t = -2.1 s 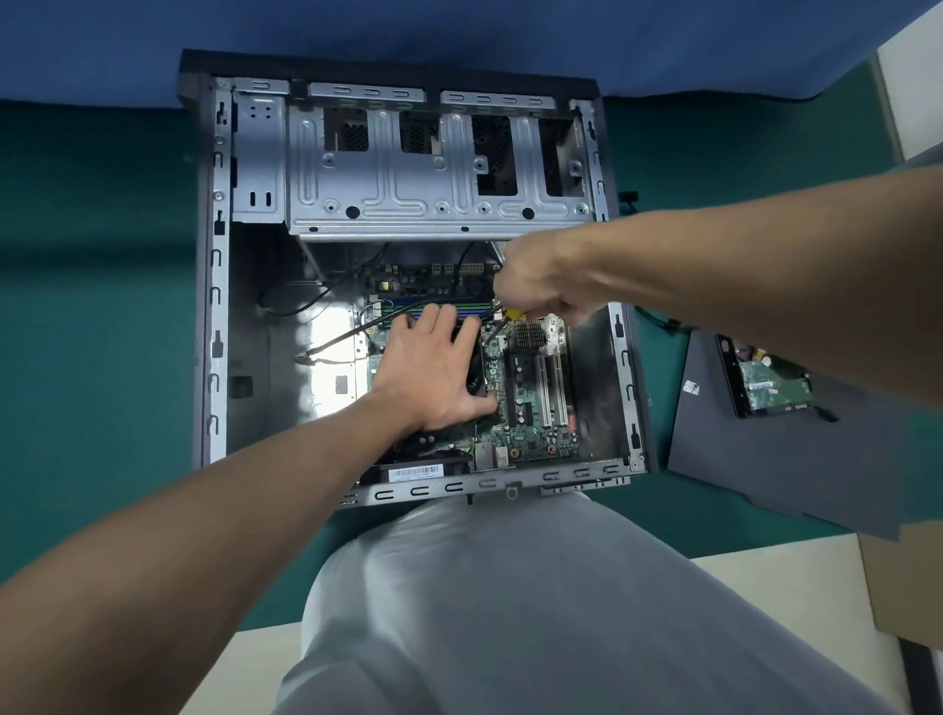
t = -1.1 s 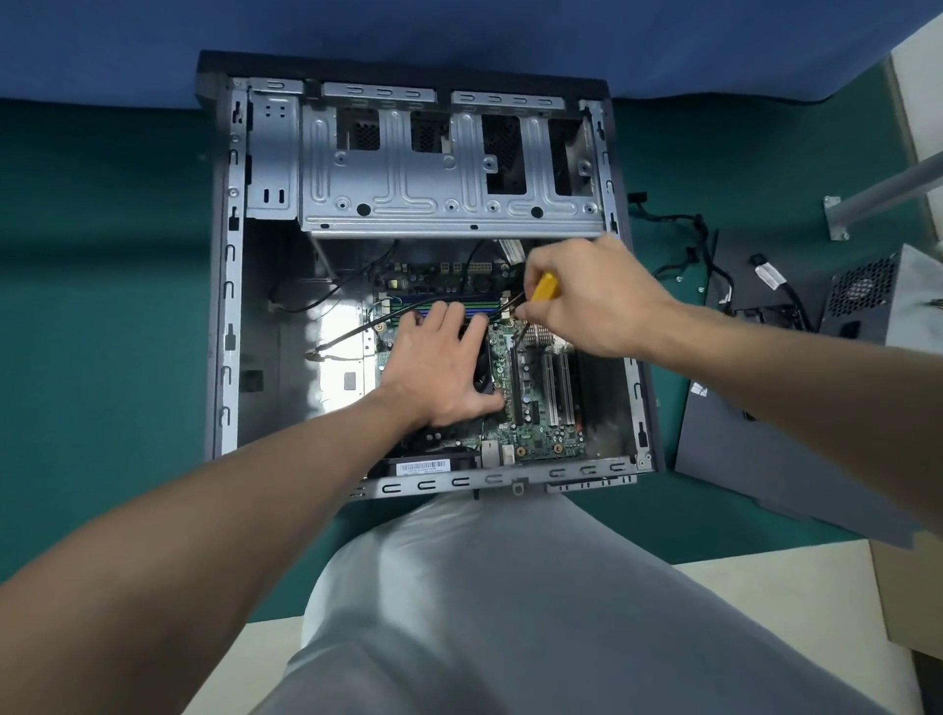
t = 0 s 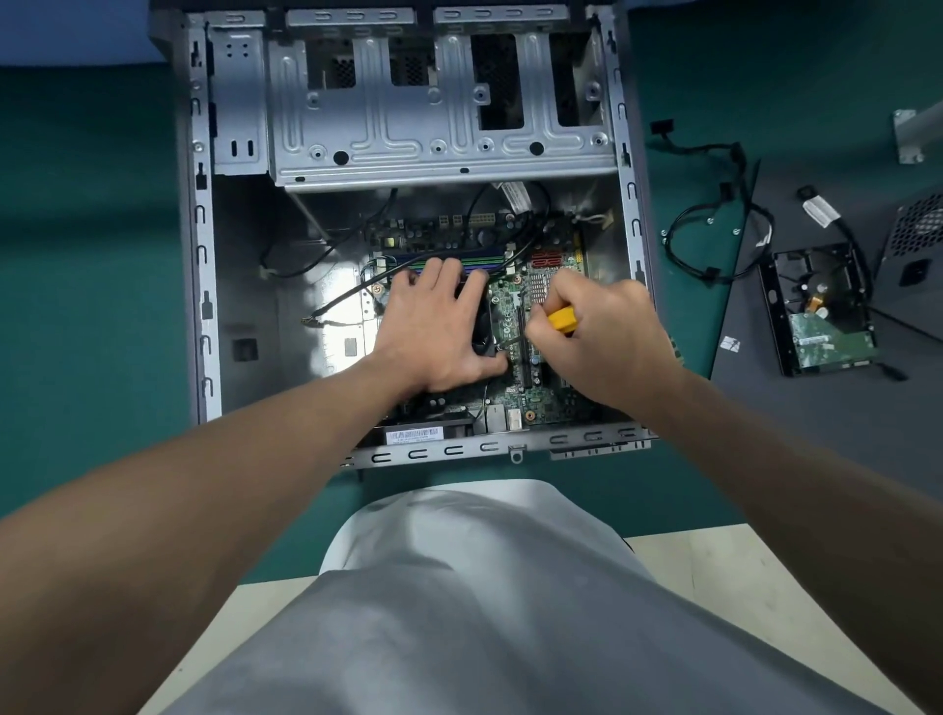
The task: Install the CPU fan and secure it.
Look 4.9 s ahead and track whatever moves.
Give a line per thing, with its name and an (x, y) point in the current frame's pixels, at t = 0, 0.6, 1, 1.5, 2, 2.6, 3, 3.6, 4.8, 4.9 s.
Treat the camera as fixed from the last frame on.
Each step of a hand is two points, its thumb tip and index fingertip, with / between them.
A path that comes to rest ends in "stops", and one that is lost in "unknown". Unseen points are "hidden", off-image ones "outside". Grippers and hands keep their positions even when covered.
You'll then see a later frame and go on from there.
yellow-handled screwdriver: (558, 320) (529, 324) (520, 324) (509, 324) (527, 320) (522, 320) hidden hidden hidden hidden
right hand: (539, 306)/(559, 323) (506, 338)/(524, 325) (511, 319)/(516, 333) (522, 314)/(526, 311) (526, 295)/(549, 310) (529, 285)/(545, 303) (500, 320)/(522, 318) (498, 326)/(508, 329) (508, 328)/(497, 312) (489, 323)/(501, 333)

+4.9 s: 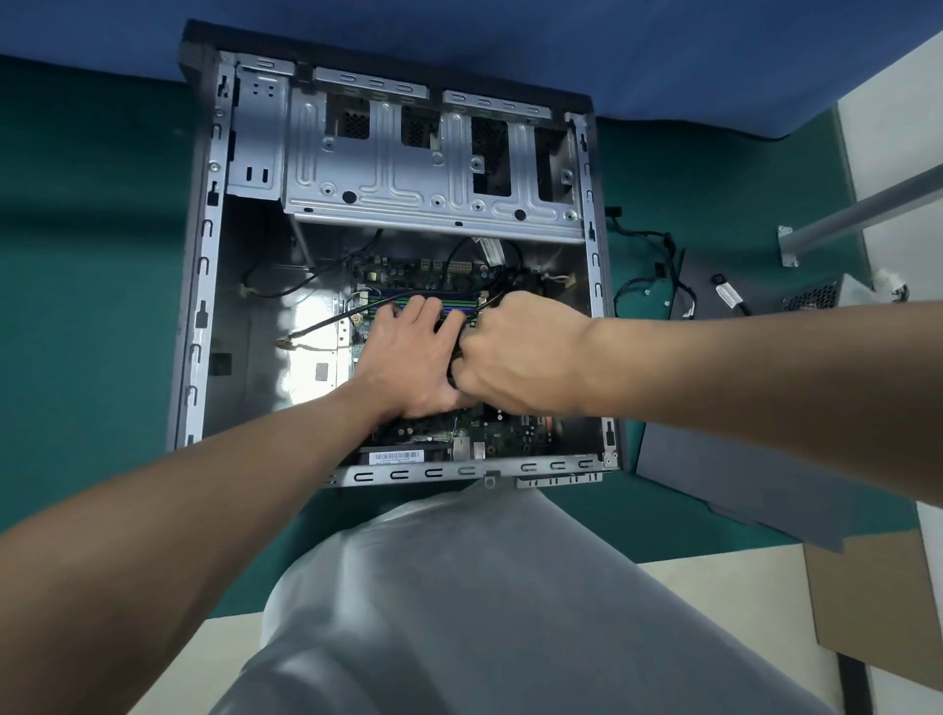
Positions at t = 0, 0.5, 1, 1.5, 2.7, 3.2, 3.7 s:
right hand: (476, 357)/(483, 367) (506, 377)/(513, 367) (506, 347)/(512, 356) (490, 363)/(496, 367) unknown

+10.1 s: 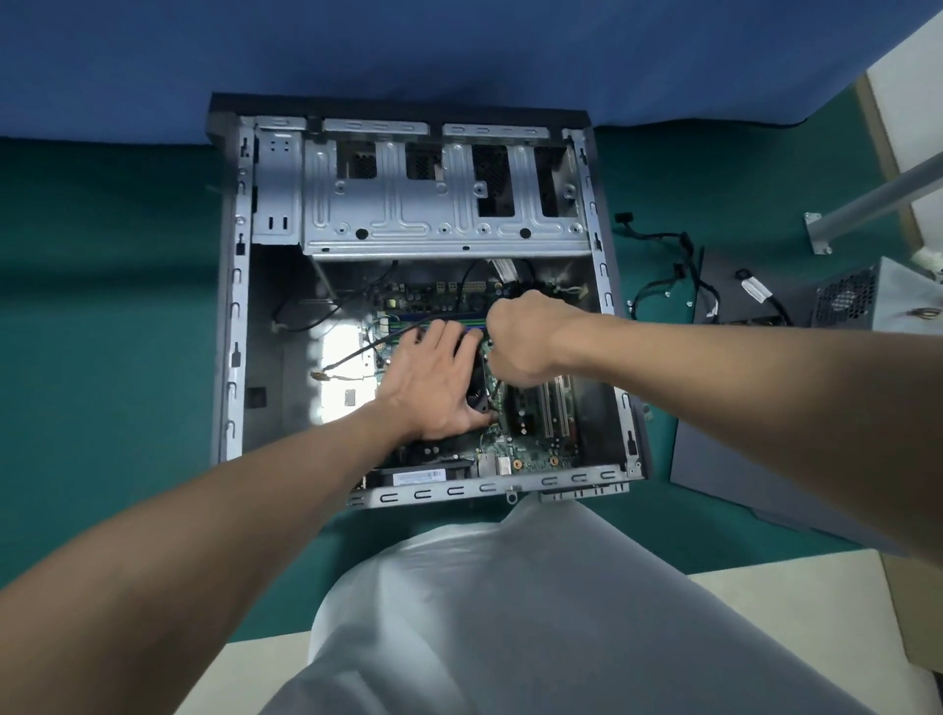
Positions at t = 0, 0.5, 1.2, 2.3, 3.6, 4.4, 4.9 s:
yellow-handled screwdriver: (505, 318) (493, 271) (442, 265) (535, 275) (416, 307) (385, 326) (391, 327)
long black cable with connector: (410, 327) (410, 327) (412, 353) (555, 347) stops
left hand: (502, 411)/(468, 328) (498, 415)/(483, 324) (416, 366)/(392, 343) (518, 396)/(517, 368) (471, 397)/(513, 376) (472, 401)/(516, 374) (459, 399)/(507, 376)
right hand: (502, 342)/(511, 352) (467, 270)/(491, 268) (424, 263)/(443, 269) (518, 268)/(532, 275) (395, 316)/(415, 314) (373, 306)/(392, 303) (380, 326)/(401, 325)

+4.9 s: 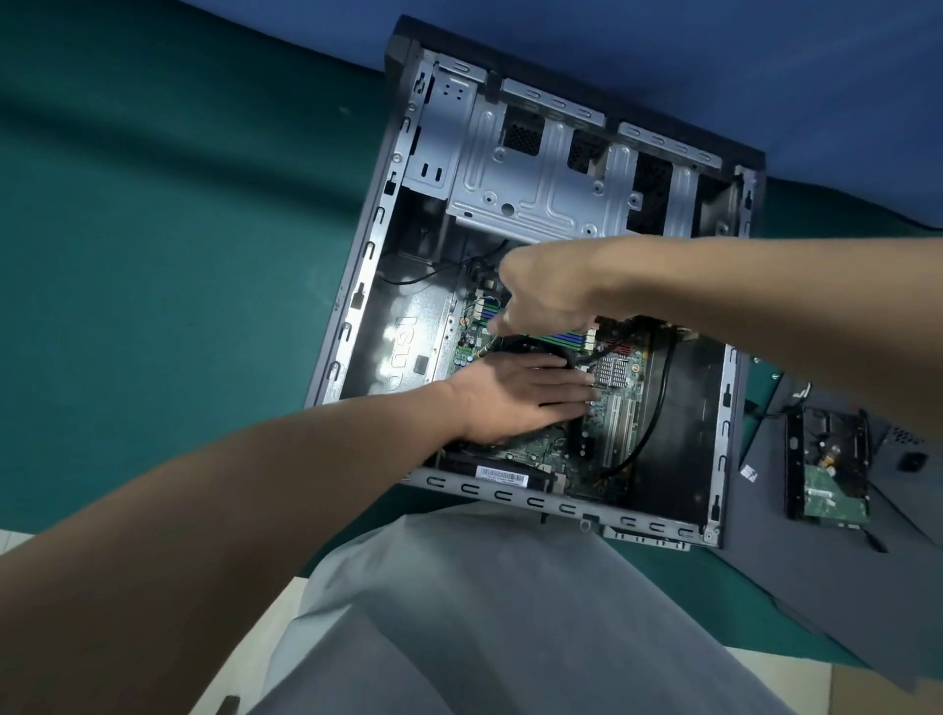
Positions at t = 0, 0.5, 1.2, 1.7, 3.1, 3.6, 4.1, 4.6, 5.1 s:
right hand: (505, 311)/(531, 318) (520, 302)/(537, 317) (527, 322)/(530, 316) (514, 289)/(525, 295) unknown

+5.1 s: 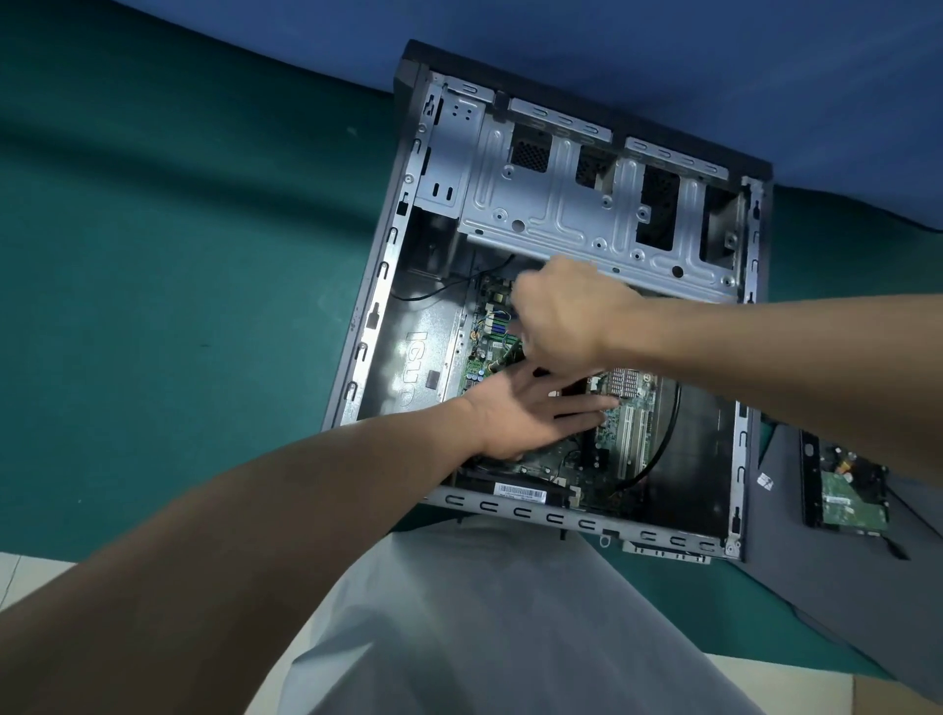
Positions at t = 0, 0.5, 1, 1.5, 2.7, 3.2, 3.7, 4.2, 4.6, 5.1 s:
right hand: (516, 318)/(545, 333) (506, 348)/(536, 339) (501, 344)/(517, 332) (537, 319)/(544, 311) (543, 346)/(541, 343) (532, 312)/(549, 330) (531, 313)/(558, 331) (515, 331)/(549, 335) (512, 326)/(523, 323) unknown

